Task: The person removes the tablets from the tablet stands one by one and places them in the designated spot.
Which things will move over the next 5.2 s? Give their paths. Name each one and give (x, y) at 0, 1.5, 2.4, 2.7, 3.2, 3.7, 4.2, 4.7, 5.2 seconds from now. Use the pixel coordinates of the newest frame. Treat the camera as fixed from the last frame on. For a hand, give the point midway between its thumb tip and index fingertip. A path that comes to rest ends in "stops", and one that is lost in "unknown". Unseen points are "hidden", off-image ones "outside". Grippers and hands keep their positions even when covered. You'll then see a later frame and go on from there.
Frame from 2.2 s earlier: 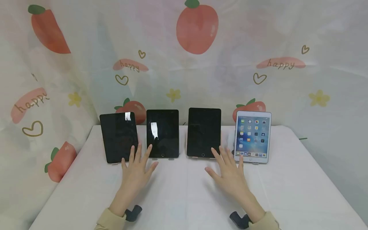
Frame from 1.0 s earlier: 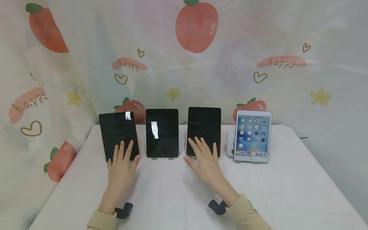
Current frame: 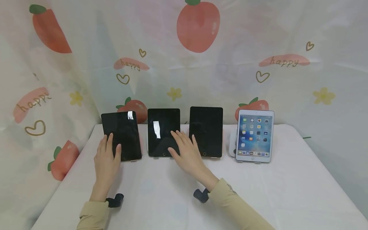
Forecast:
black tablet: (122, 137) (122, 137) (122, 137) (122, 136) (122, 136) (121, 136) (120, 137) (118, 137) (115, 144)
left hand: (123, 140) (112, 128) (107, 121) (108, 121) (110, 121) (110, 122) (109, 123) (104, 122) (101, 128)
right hand: (177, 140) (155, 127) (145, 119) (143, 118) (143, 118) (142, 118) (142, 120) (141, 120) (138, 125)

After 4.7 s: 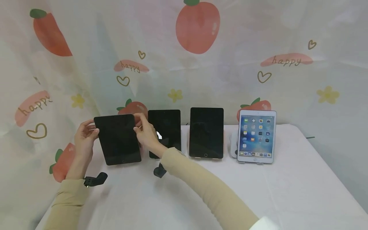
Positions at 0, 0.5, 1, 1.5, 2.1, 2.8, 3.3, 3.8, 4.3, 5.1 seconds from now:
black tablet: (118, 139) (115, 147) (115, 156) (114, 166) (115, 175) (114, 185) (114, 189) (114, 191) (114, 193) (114, 195)
left hand: (105, 124) (101, 130) (101, 137) (104, 143) (109, 151) (108, 161) (109, 165) (110, 168) (111, 169) (111, 172)
right hand: (141, 122) (138, 127) (138, 135) (140, 143) (141, 152) (141, 161) (141, 166) (142, 169) (144, 170) (142, 172)

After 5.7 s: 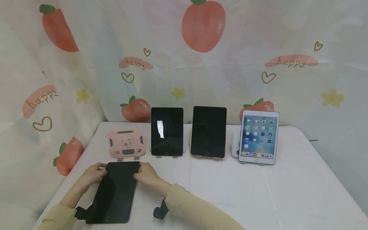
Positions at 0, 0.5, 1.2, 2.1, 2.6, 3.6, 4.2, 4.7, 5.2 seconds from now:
black tablet: (116, 191) (107, 190) stops
left hand: (113, 168) (113, 166) (132, 155) (147, 141) (153, 135) (157, 120) (156, 116) stops
right hand: (145, 169) (147, 167) (160, 159) (180, 144) (189, 135) (192, 119) (190, 114) stops

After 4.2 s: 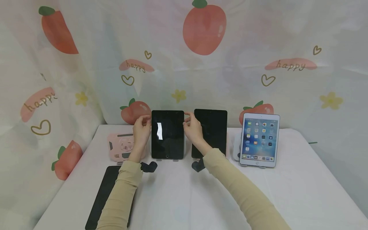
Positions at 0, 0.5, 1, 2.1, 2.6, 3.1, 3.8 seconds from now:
black tablet: (168, 134) (168, 134) (167, 135) (167, 136) (165, 138) (163, 146) (163, 161)
left hand: (157, 118) (158, 117) (158, 118) (156, 120) (154, 122) (151, 129) (150, 142)
right hand: (190, 117) (190, 116) (190, 116) (190, 117) (189, 119) (188, 126) (189, 139)

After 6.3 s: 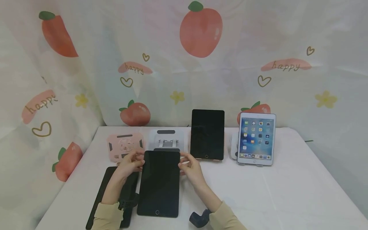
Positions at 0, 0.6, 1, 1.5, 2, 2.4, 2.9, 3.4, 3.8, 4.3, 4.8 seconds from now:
black tablet: (160, 183) (161, 187) (161, 188) (160, 190) stops
left hand: (152, 157) (152, 162) (152, 163) (153, 164) (152, 165) (152, 164) (152, 165) (153, 162) (156, 159) (169, 158) (182, 154)
right hand: (186, 158) (186, 163) (186, 163) (186, 166) (184, 167) (184, 167) (186, 166) (190, 162) (198, 156) (206, 151) (218, 143)

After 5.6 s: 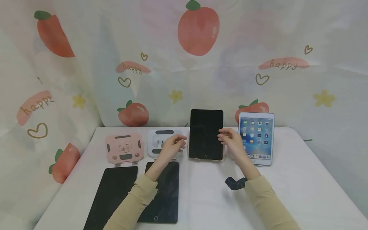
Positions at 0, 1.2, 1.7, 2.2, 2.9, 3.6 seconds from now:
left hand: (191, 140) (194, 117) (196, 117) stops
right hand: (226, 132) (232, 116) stops

